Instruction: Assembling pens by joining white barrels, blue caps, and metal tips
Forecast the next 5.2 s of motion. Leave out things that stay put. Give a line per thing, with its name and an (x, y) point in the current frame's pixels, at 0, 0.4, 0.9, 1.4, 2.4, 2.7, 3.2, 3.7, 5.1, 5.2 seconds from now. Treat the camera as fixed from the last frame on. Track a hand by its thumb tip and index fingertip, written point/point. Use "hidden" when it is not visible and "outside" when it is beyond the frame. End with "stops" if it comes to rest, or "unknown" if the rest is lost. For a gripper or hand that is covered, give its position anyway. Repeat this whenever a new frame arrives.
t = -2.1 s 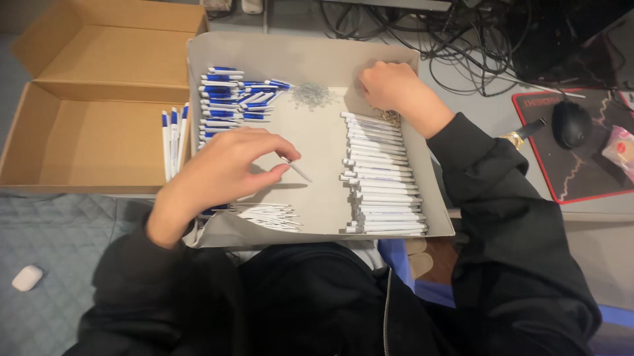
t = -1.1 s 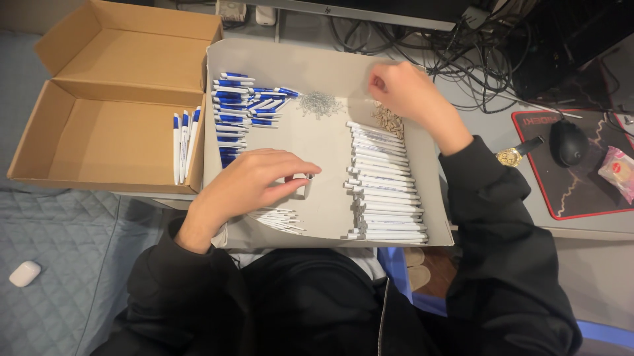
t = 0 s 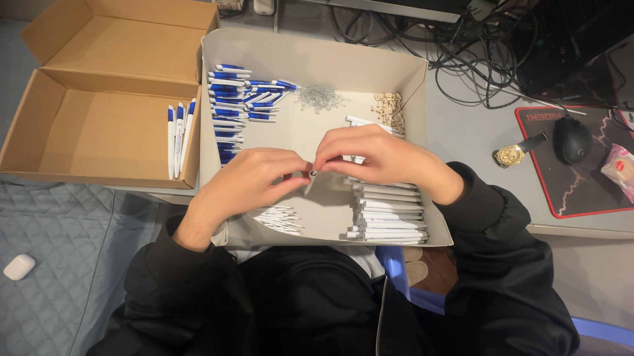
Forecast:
white pen barrel: (310, 182) (310, 180) (303, 174) (302, 163) (327, 113) (327, 118) (327, 130) (316, 133) (308, 163) (309, 165)
small beige pen tip: (313, 171) (312, 171) hidden hidden hidden hidden hidden hidden (323, 158) (319, 160)
left hand: (303, 179)/(307, 179) (300, 179)/(308, 174) (302, 168)/(313, 134) (296, 159)/(301, 136) (282, 141)/(285, 129) (286, 151)/(292, 133) (292, 160)/(297, 153) (287, 156)/(294, 129) (300, 166)/(310, 157) (303, 167)/(311, 158)
right hand: (323, 167)/(312, 172) (321, 170)/(312, 175) (329, 141)/(319, 146) (328, 130)/(319, 140) (358, 99)/(342, 102) (353, 104)/(339, 105) (348, 118)/(335, 115) (340, 123)/(326, 121) (326, 158)/(321, 161) (326, 156)/(317, 161)

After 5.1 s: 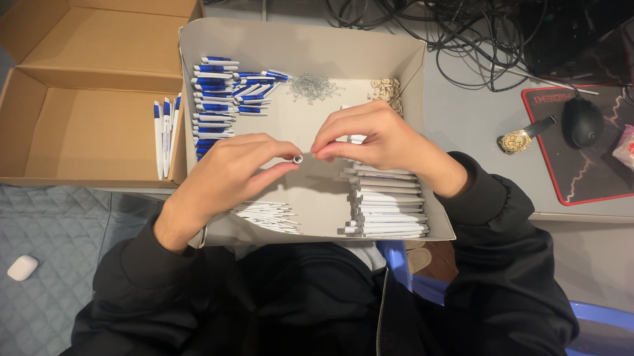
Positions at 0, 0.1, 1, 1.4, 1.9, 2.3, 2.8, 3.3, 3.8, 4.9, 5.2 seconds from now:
white pen barrel: (298, 159) (299, 161) (302, 152) (312, 133) (335, 121) (331, 129) (330, 142) (330, 146) (331, 151) stops
left hand: (290, 163)/(300, 154) (293, 164)/(301, 155) (301, 127)/(297, 109) (306, 120)/(292, 90) (236, 91)/(232, 94) (223, 100)/(232, 107) (241, 103)/(243, 104) (245, 101)/(249, 101) (247, 99)/(250, 101) (238, 100)/(250, 97) (247, 96)/(252, 89)
right hand: (316, 154)/(311, 158) (316, 152)/(307, 158) (315, 135)/(297, 112) (313, 143)/(298, 101) (323, 120)/(306, 108) (321, 129)/(321, 118) (320, 134)/(327, 124) (319, 138)/(329, 128) (319, 141)/(330, 133) (319, 145)/(331, 137) (319, 145)/(327, 137)

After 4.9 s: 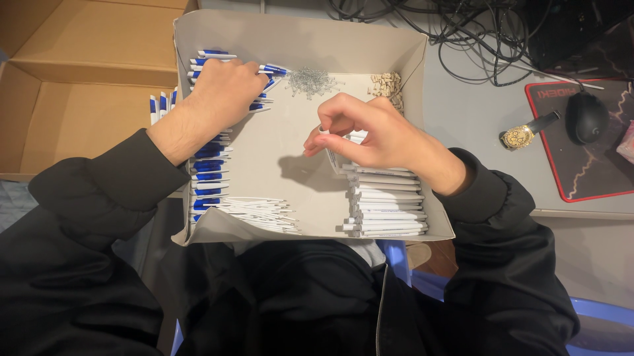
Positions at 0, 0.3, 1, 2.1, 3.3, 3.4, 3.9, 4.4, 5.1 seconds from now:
white pen barrel: (330, 151) (332, 150) (341, 116) (338, 126) (335, 132) (334, 135) (327, 140) (329, 140) (327, 151)
blue pen cap with white clip: hidden hidden (291, 98) (300, 122) (282, 136) (279, 139) (281, 145) (284, 143) (283, 153)
left hand: (236, 94)/(249, 90) (246, 89)/(250, 82) (281, 99)/(293, 97) (296, 125)/(302, 123) (283, 142)/(293, 148) (284, 143)/(289, 147) (289, 150)/(294, 151) (290, 140)/(299, 147) (294, 157)/(315, 145)
right hand: (317, 140)/(330, 131) (317, 139)/(326, 131) (319, 117)/(331, 92) (315, 134)/(323, 110) (358, 135)/(343, 128) (356, 136)/(342, 132) (357, 135)/(344, 147) (356, 140)/(342, 138) (350, 154)/(338, 150)

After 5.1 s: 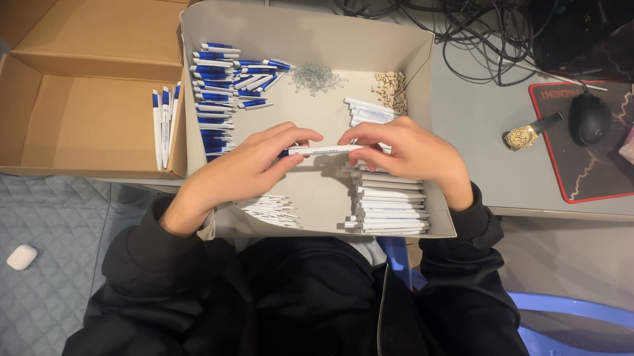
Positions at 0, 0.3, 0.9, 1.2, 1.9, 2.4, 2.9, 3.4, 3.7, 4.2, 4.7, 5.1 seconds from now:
white pen barrel: (331, 149) (331, 149) (331, 150) (331, 150) (334, 147) (336, 147) (338, 154) (339, 162) (335, 156) (337, 149) (328, 154) (334, 151)
left hand: (298, 156)/(319, 144) (299, 155)/(316, 146) (302, 161)/(317, 148) (302, 157)/(317, 146) (300, 147)/(318, 145) (302, 148)/(317, 148) (301, 149)/(319, 152) (307, 154)/(322, 156) (309, 159)/(320, 154) (304, 144)/(311, 159) (307, 165)/(314, 149) (306, 152)/(312, 154)
right hand: (354, 153)/(341, 149) (354, 158)/(341, 150) (354, 158)/(340, 151) (354, 155)/(341, 152) (351, 159)/(338, 150) (357, 151)/(330, 146) (380, 154)/(341, 151) (374, 160)/(342, 162) (378, 150)/(348, 151) (349, 159)/(334, 151) (350, 154)/(342, 169) (349, 162)/(337, 159)

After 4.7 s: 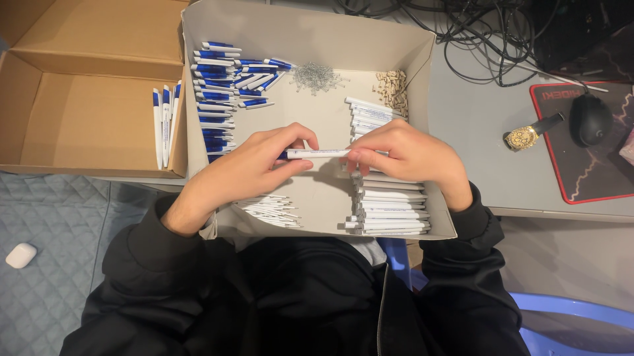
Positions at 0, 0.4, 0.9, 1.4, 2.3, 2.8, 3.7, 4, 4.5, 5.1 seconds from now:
white pen barrel: (329, 153) (335, 150) (329, 154) (336, 153) (335, 156) (327, 145) (333, 143) (331, 136) (336, 131) (330, 135)
blue pen cap with white clip: (284, 154) (287, 151) (285, 154) (289, 153) (289, 155) (282, 142) (303, 117) (298, 107) (300, 104) (289, 135)
left hand: (308, 164)/(315, 149) (307, 151)/(313, 153) (308, 161)/(316, 149) (306, 151)/(318, 151) (306, 155)/(312, 155) (305, 152)/(315, 131) (298, 133)/(303, 83) (286, 112)/(286, 83) (296, 126)/(292, 88) (295, 137)/(298, 138)
right hand: (351, 153)/(343, 169) (350, 162)/(339, 159) (350, 155)/(353, 175) (350, 160)/(347, 169) (350, 162)/(343, 165) (355, 148)/(356, 167) (350, 165)/(350, 184) (350, 158)/(345, 173) (352, 153)/(348, 170) (361, 130)/(353, 147)

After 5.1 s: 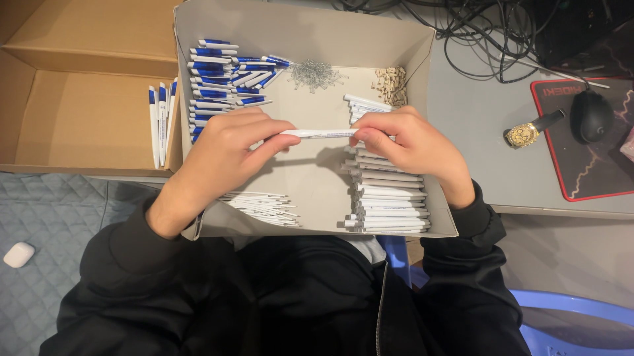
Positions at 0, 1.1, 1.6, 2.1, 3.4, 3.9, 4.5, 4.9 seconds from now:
white pen barrel: (329, 133) (345, 142) (340, 142) (339, 141) (335, 147) (340, 145) (349, 127) (348, 132)
blue pen cap with white clip: (287, 133) (299, 145) (291, 145) (291, 144) (288, 149) (293, 147) (288, 127) (267, 120)
left hand: (293, 136)/(296, 137) (289, 143)/(296, 152) (292, 150)/(297, 147) (291, 154)/(298, 140) (294, 157)/(296, 147) (293, 157)/(299, 139) (286, 135)/(288, 136) (264, 130)/(268, 123)
right hand: (360, 128)/(352, 146) (363, 144)/(354, 142) (363, 139)/(357, 149) (364, 134)/(361, 154) (365, 139)/(361, 154) (365, 137)/(365, 157) (368, 135)/(358, 134) (362, 131)/(349, 126)

